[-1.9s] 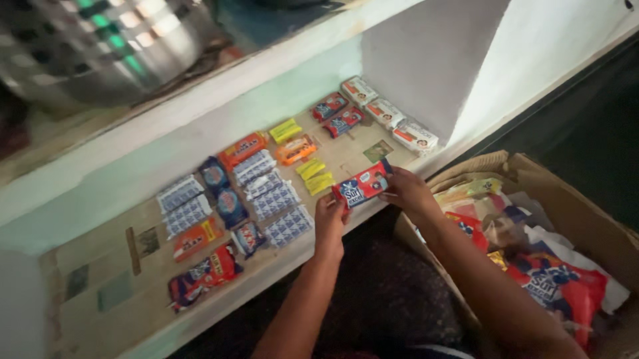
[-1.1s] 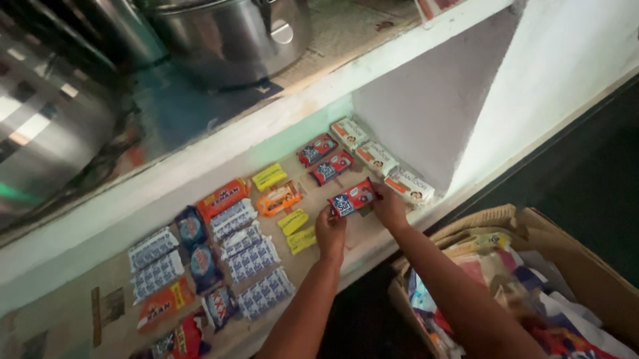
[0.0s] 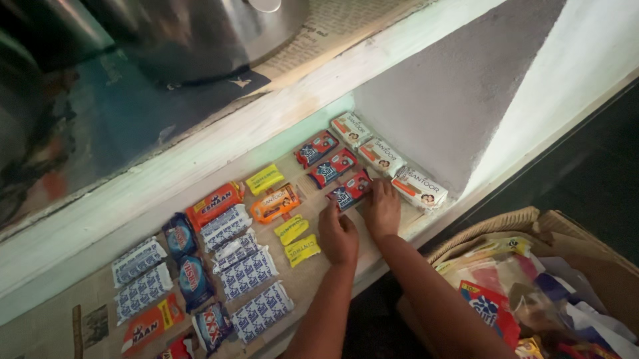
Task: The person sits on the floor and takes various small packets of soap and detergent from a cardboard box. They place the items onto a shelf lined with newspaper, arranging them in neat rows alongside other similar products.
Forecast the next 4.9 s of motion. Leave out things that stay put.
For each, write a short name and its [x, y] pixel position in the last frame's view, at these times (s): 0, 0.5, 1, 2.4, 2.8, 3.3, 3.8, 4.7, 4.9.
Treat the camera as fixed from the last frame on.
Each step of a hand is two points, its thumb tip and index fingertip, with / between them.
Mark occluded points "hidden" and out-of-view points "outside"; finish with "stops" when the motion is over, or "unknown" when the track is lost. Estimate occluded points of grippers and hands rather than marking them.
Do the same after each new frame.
left hand: [340, 216]/[332, 196] [343, 217]/[336, 197] [340, 216]/[333, 201] [439, 317]/[437, 296] outside/[470, 343] outside/[475, 342] outside/[473, 342] [450, 346]/[439, 321] [422, 331]/[413, 316]
right hand: [369, 194]/[370, 188] [370, 192]/[369, 188] [374, 194]/[374, 186] [446, 289]/[440, 281] [458, 337]/[457, 333] outside/[433, 344] [442, 350]/[443, 330] [495, 337]/[475, 322] [497, 337]/[485, 316]

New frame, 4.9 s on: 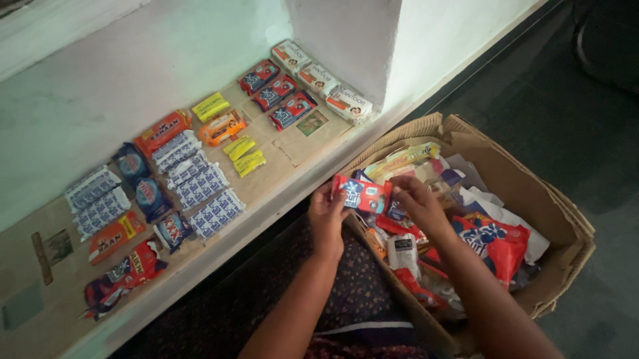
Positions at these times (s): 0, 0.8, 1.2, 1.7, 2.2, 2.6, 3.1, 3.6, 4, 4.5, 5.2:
red and blue Surf Excel soap bar: [362, 195] [357, 197] [353, 192] [323, 142] [318, 129] stops
left hand: [342, 193]/[337, 187] [328, 197]/[331, 199] [325, 199]/[325, 194] [305, 156]/[291, 145] [302, 144]/[298, 133] [305, 147]/[300, 132] [305, 149]/[298, 132] [303, 147]/[295, 129] [303, 147]/[294, 129] [306, 151]/[299, 136] [349, 206]/[352, 190]
right hand: [395, 188]/[391, 181] [391, 193]/[387, 190] [382, 196]/[377, 183] [350, 147]/[345, 129] [333, 136]/[332, 116] [332, 137]/[334, 114] [330, 136]/[331, 113] [332, 135]/[332, 113] [333, 132]/[332, 111] [334, 130]/[329, 113] [334, 136]/[331, 128]

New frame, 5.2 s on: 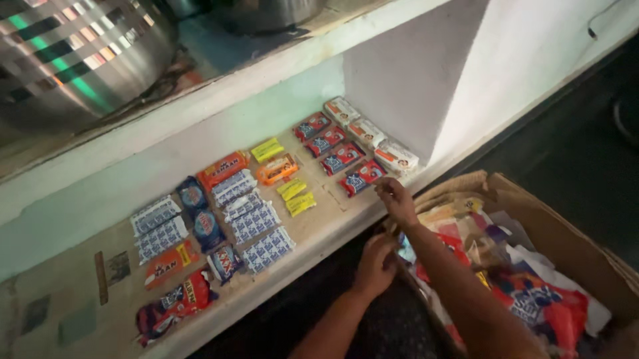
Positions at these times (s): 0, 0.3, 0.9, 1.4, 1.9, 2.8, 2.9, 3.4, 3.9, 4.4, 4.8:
small red Surf Excel sachet: [447, 250] [447, 250] [447, 250] [441, 259] [458, 221] [459, 237] stops
gold Varsha soap packet: [481, 279] [481, 279] [481, 279] [481, 279] [481, 279] [455, 271] [455, 264] [453, 253] [450, 254] stops
left hand: [395, 261]/[399, 246] [391, 274]/[404, 259] [444, 258]/[435, 239] [420, 249]/[416, 235] [421, 248]/[417, 235] [424, 249]/[422, 235] [425, 250]/[423, 235] [429, 254]/[432, 242] [432, 256]/[433, 249] [444, 268]/[441, 257] [435, 268]/[438, 253]
right hand: [380, 190]/[378, 183] [446, 235]/[441, 228] [479, 265]/[478, 259] [452, 271]/[461, 264] [450, 247]/[449, 242] [466, 277]/[454, 258] [467, 276]/[457, 254] [464, 267]/[451, 239] [464, 256]/[443, 243] [453, 266]/[441, 244] [447, 268]/[438, 240]

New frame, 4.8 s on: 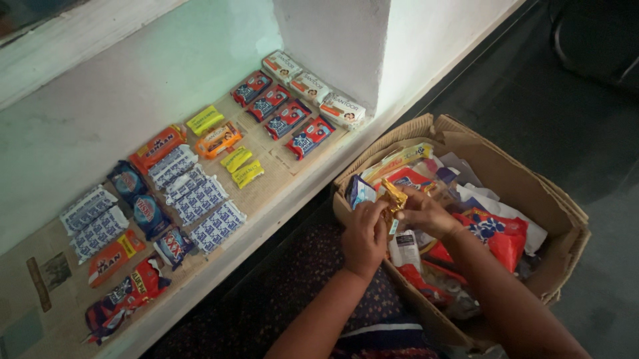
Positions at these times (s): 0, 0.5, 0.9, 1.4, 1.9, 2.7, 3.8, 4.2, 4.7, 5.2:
gold Varsha soap packet: [393, 198] [391, 197] [386, 198] [377, 206] [391, 198] [396, 188] [279, 197] [232, 223] [150, 274] [104, 324]
left hand: [381, 217]/[383, 201] [381, 214]/[380, 209] [383, 216]/[377, 215] [371, 208]/[370, 205] [379, 210]/[372, 204] [375, 210]/[365, 198] [261, 213]/[259, 207] [222, 234]/[214, 232] [139, 287]/[133, 281] [91, 338]/[84, 336]
right hand: [397, 215]/[388, 189] [392, 218]/[383, 195] [390, 221]/[381, 195] [387, 227]/[377, 202] [399, 212]/[394, 185] [412, 191]/[399, 176] [294, 184]/[294, 186] [244, 212]/[247, 212] [168, 268]/[171, 253] [119, 318]/[127, 295]

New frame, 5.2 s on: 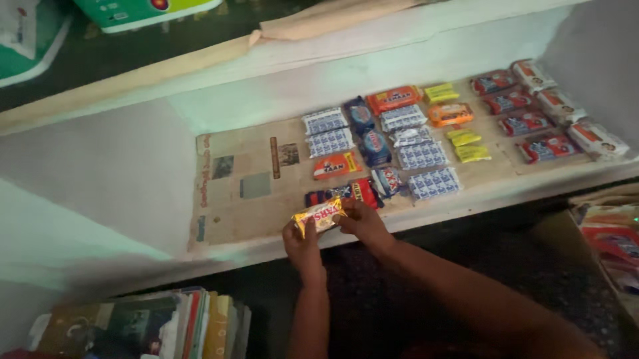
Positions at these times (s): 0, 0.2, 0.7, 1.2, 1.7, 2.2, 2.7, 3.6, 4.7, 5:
gold Varsha soap packet: [319, 216] [298, 219] [281, 201] [286, 178] [290, 152] [293, 145] [291, 144] hidden [297, 139] [297, 139]
left hand: [310, 221]/[298, 218] [287, 223]/[280, 223] [267, 207]/[260, 209] [276, 184]/[263, 185] [294, 166]/[283, 163] [295, 144]/[281, 134] [299, 137]/[286, 131] [296, 144]/[288, 134] [426, 193]/[422, 169] [514, 229]/[507, 200]
right hand: [337, 218]/[339, 205] [317, 223]/[317, 211] [311, 224]/[308, 201] [302, 200]/[295, 184] [295, 167]/[297, 157] [297, 157]/[299, 144] [292, 152]/[295, 148] [295, 145]/[294, 139] [426, 185]/[423, 169] [515, 213]/[511, 192]

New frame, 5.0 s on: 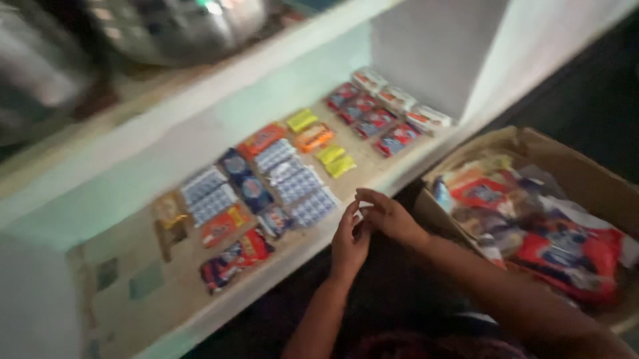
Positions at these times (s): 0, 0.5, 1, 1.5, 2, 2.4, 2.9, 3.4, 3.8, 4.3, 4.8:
white packet with dark label: [489, 247] [489, 247] [489, 247] [489, 247] [491, 237] [492, 229] [493, 220] [453, 210] [395, 205] [340, 192] [298, 178]
left hand: [370, 225]/[357, 203] [453, 229]/[439, 196] [484, 211]/[472, 190] [485, 210]/[476, 197] [515, 238]/[505, 213] [509, 235]/[499, 215] [496, 231]/[481, 204] [453, 228]/[430, 203] [377, 216]/[375, 208] [327, 200]/[319, 196] [286, 186]/[279, 187]
right hand: [364, 212]/[359, 193] [436, 210]/[429, 195] [511, 191]/[499, 176] [498, 213]/[487, 209] [457, 238]/[452, 221] [459, 241]/[458, 228] [496, 202]/[493, 202] [463, 191]/[454, 192] [415, 199]/[405, 187] [365, 179]/[356, 172] [318, 168]/[330, 139]

